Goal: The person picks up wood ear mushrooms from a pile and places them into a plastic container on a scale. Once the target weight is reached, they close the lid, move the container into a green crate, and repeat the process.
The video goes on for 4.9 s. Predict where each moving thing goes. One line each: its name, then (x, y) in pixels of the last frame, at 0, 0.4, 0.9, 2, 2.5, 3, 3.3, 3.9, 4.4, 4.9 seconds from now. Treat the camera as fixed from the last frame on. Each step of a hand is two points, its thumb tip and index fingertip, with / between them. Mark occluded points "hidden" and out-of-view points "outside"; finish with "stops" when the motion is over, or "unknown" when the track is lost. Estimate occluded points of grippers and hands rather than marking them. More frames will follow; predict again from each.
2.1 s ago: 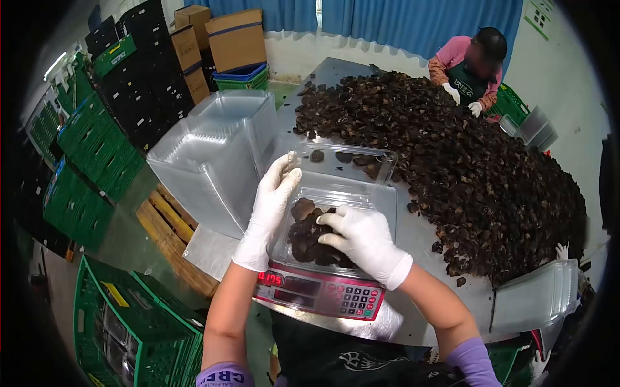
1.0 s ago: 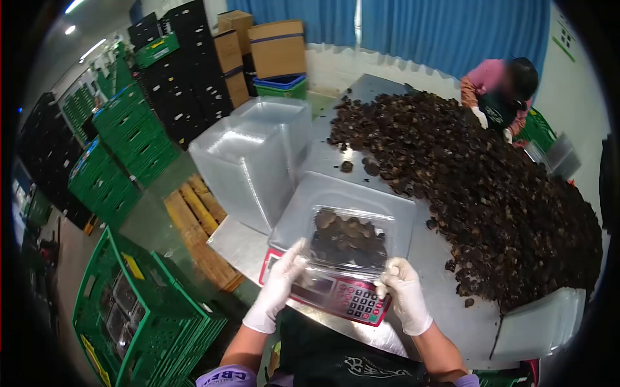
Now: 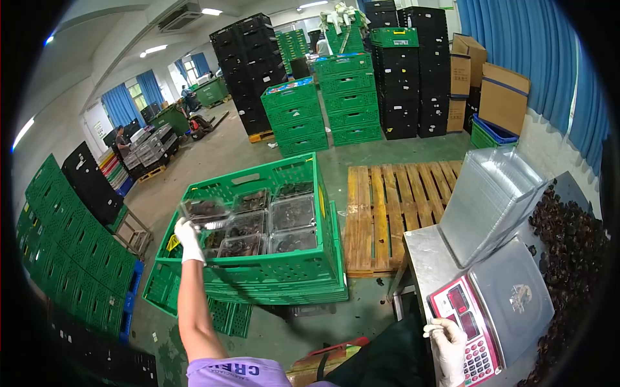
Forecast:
clear clamshell container: (205, 211) (213, 216) (240, 221) hidden hidden hidden hidden hidden hidden hidden
clear clamshell container: hidden hidden hidden (517, 276) (508, 288) stops
left hand: (188, 221)/(184, 213) (200, 220)/(196, 223) (343, 184)/(352, 170) (501, 312)/(515, 312) outside outside outside/(501, 386) outside/(504, 381) stops
right hand: (434, 332)/(433, 321) (436, 324)/(428, 329) (443, 350)/(441, 341) unknown

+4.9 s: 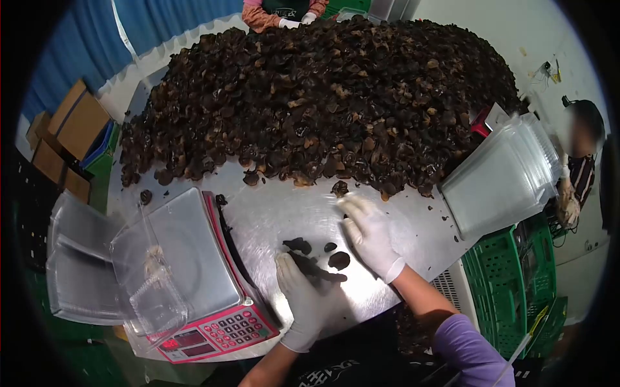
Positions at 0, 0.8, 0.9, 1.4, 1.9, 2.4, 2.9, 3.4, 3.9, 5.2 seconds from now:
left hand: (334, 281)/(286, 257) (336, 281)/(287, 255) (336, 282)/(288, 255) (331, 298)/(289, 275) (331, 299)/(287, 278) (311, 301)/(280, 279) (318, 296)/(278, 273) (317, 292)/(280, 269) (338, 266)/(334, 253) (330, 279)/(303, 247)
right hand: (343, 224)/(342, 204) (426, 296)/(422, 288) (399, 285)/(398, 275) (324, 290)/(329, 266) (344, 291)/(343, 286) (326, 274)/(329, 254) (317, 273)/(318, 266) (428, 320)/(429, 308) (410, 310)/(426, 278) (380, 173)/(392, 152)

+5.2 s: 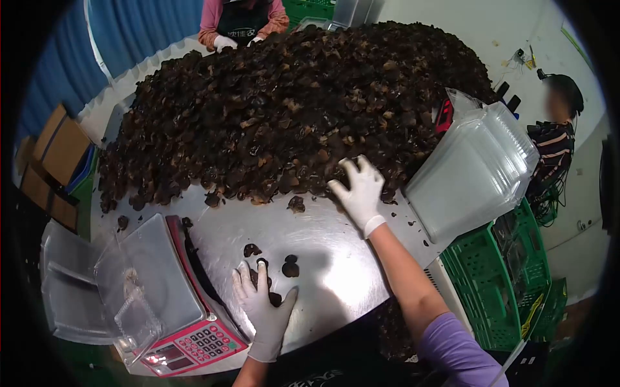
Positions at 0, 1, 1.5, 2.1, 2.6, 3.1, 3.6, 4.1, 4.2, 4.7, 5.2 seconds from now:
left hand: (291, 293)/(260, 264) (289, 292)/(258, 265) (286, 292)/(253, 266) (307, 298)/(297, 281) (296, 275)/(290, 262) (308, 229)/(311, 221) (278, 244)/(278, 233) (269, 271)/(282, 259) (270, 266)/(281, 254) (312, 233)/(307, 226) (330, 210)/(333, 200)
right hand: (335, 184)/(346, 162) (379, 206)/(383, 200) (382, 202)/(386, 202) (305, 257)/(297, 245) (334, 292)/(330, 278) (355, 228)/(353, 220) (361, 227)/(354, 221) (384, 252)/(374, 252) (405, 295)/(397, 291) (350, 261)/(344, 238) (349, 260)/(341, 248)

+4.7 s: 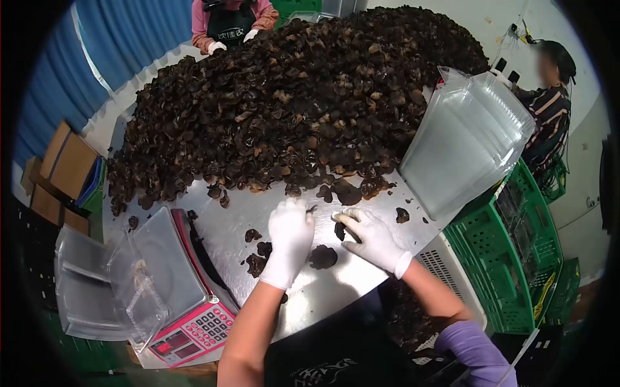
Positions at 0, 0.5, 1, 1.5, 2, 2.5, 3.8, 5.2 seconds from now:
left hand: (308, 215)/(302, 208) (324, 191)/(326, 181) (321, 202)/(318, 193) (358, 264)/(352, 251) (305, 254)/(299, 254) (319, 186)/(316, 180) (298, 238)/(295, 227) (279, 219)/(274, 225)
right hand: (346, 241)/(339, 218) (346, 240)/(337, 228) (354, 205)/(350, 181) (374, 197)/(368, 189) (331, 241)/(329, 224) (355, 229)/(353, 220) (321, 173)/(326, 169) (316, 207)/(304, 202)

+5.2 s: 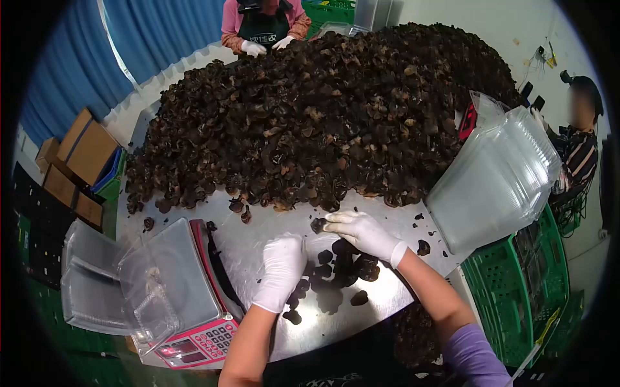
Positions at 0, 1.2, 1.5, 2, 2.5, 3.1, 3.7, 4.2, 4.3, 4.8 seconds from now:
handful of wood ear mushrooms: (335, 271) (335, 271) (335, 271) (335, 271) (313, 284) (311, 291) (311, 291) (311, 291) (311, 291) (319, 295)
left hand: (301, 242)/(295, 247) (352, 247)/(342, 227) (336, 239)/(329, 239) (292, 296)/(290, 285) (320, 321)/(296, 292) (331, 319)/(298, 289) (330, 322)/(288, 291) (306, 351)/(271, 316) (305, 350)/(274, 314) (297, 318)/(284, 258)
right hand: (340, 234)/(328, 228) (426, 299)/(425, 294) (379, 234)/(373, 219) (424, 278)/(426, 272) (343, 286)/(350, 263) (335, 262)/(333, 256) (335, 255)/(338, 256) (456, 289)/(455, 287) (458, 299)/(457, 297) (343, 326)/(352, 271)

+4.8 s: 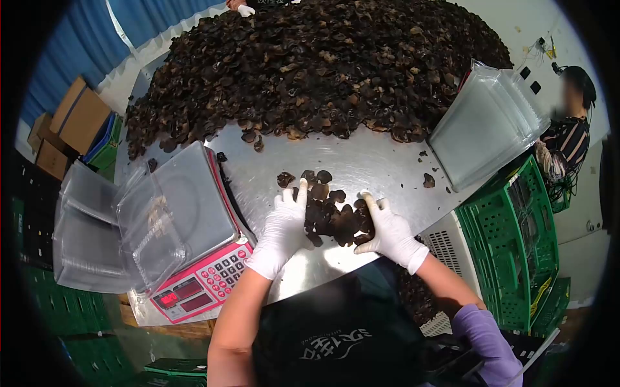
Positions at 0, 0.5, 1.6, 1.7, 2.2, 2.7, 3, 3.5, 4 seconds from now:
handful of wood ear mushrooms: (335, 218) (334, 214) (326, 213) (326, 213) (347, 219) (348, 197) (216, 212) (141, 249) (149, 247)
left hand: (311, 246)/(300, 179) (304, 250)/(287, 196) (274, 208)/(272, 199) (289, 213)/(285, 199) (330, 235)/(326, 183) (344, 205)/(339, 185) (212, 232)/(188, 193) (158, 278)/(124, 236) (288, 256)/(285, 226)
right hand: (358, 255)/(366, 194) (367, 234)/(375, 188) (403, 191)/(398, 187) (397, 202)/(394, 189) (360, 246)/(361, 191) (346, 218)/(342, 184) (226, 231)/(198, 183) (160, 263)/(141, 229) (328, 175)/(322, 167)

